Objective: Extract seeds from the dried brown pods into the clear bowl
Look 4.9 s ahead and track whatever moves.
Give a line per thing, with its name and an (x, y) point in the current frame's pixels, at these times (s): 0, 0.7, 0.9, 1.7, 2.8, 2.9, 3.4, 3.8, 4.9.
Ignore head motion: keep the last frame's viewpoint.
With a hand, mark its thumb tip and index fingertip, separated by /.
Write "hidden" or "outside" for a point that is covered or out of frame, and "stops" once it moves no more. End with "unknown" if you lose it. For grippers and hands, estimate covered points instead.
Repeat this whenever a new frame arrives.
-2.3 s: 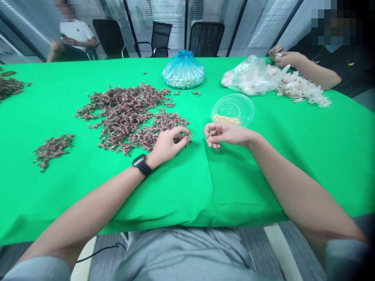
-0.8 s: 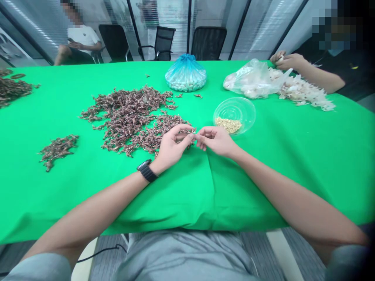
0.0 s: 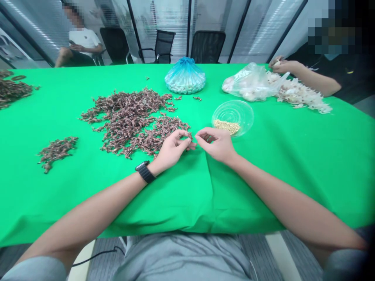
left hand: (194, 140)/(190, 136) (196, 142)/(191, 139) (196, 142)/(191, 139) (196, 143)/(191, 139) (196, 143)/(191, 140) (196, 143)/(191, 140) (195, 142)/(190, 140) (195, 142)/(190, 140) (194, 142)/(192, 144)

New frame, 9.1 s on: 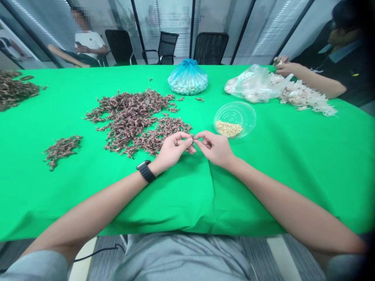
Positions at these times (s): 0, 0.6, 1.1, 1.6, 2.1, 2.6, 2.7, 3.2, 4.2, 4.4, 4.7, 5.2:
dried brown pod: (193, 139) (196, 142) (194, 139) (198, 144) (194, 139) (195, 141) (195, 141) (196, 142) (193, 143) (193, 143) (194, 145) (195, 147)
left hand: (195, 140)/(193, 140) (196, 148)/(195, 141) (196, 141)/(194, 141) (196, 149)/(197, 142) (197, 141)/(194, 142) (198, 143)/(194, 142) (198, 143)/(194, 142) (197, 147)/(195, 143) (195, 141)/(191, 147) (196, 142)/(192, 149) (196, 143)/(196, 145) (195, 145)/(195, 148)
right hand: (195, 142)/(195, 142) (194, 141)/(201, 144) (196, 143)/(195, 143) (196, 141)/(200, 145) (197, 145)/(198, 149) (196, 144)/(199, 151) (196, 145)/(198, 152) (197, 145)/(199, 153) (195, 140)/(191, 134) (194, 141)/(191, 139) (196, 141)/(194, 141) (194, 143)/(193, 142)

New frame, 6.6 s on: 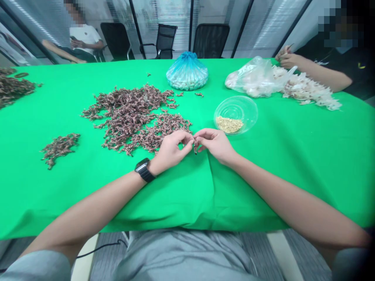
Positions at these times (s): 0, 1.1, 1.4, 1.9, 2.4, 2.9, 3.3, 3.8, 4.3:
right hand: (193, 140)/(194, 139) (202, 139)/(191, 140) (202, 139)/(191, 142) (203, 140)/(191, 143) (202, 140)/(193, 141) (193, 142)/(194, 139) (195, 149)/(195, 144) (198, 138)/(195, 137) (201, 141)/(192, 144)

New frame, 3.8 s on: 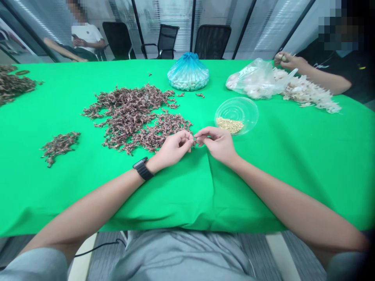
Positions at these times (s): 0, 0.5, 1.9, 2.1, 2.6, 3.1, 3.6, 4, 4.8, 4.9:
right hand: (199, 138)/(196, 138) (202, 141)/(192, 144) (193, 144)/(195, 142) (194, 145)/(195, 143) (198, 137)/(199, 135) (197, 135)/(197, 133) (197, 140)/(194, 140) (198, 135)/(194, 130) (195, 138)/(197, 139) (195, 137)/(197, 138)

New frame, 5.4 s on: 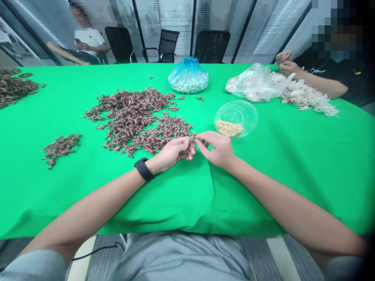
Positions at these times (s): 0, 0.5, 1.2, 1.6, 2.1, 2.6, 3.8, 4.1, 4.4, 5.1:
dried brown pod: (192, 139) (192, 138) (194, 145) (194, 148) (192, 143) (193, 145) (190, 143) (190, 143) (190, 144) (194, 145)
left hand: (194, 140)/(192, 149) (194, 143)/(192, 151) (194, 144)/(194, 141) (193, 147)/(192, 148) (188, 139)/(189, 141) (189, 142)/(191, 143) (191, 139)/(189, 143) (191, 141)/(189, 144) (191, 141)/(188, 144) (190, 144)/(193, 144)
right hand: (197, 142)/(193, 141) (198, 137)/(196, 131) (195, 141)/(196, 145) (193, 142)/(197, 149) (193, 139)/(192, 148) (193, 142)/(193, 148) (189, 146)/(194, 149) (189, 147)/(194, 150) (190, 146)/(194, 153) (193, 142)/(198, 150)

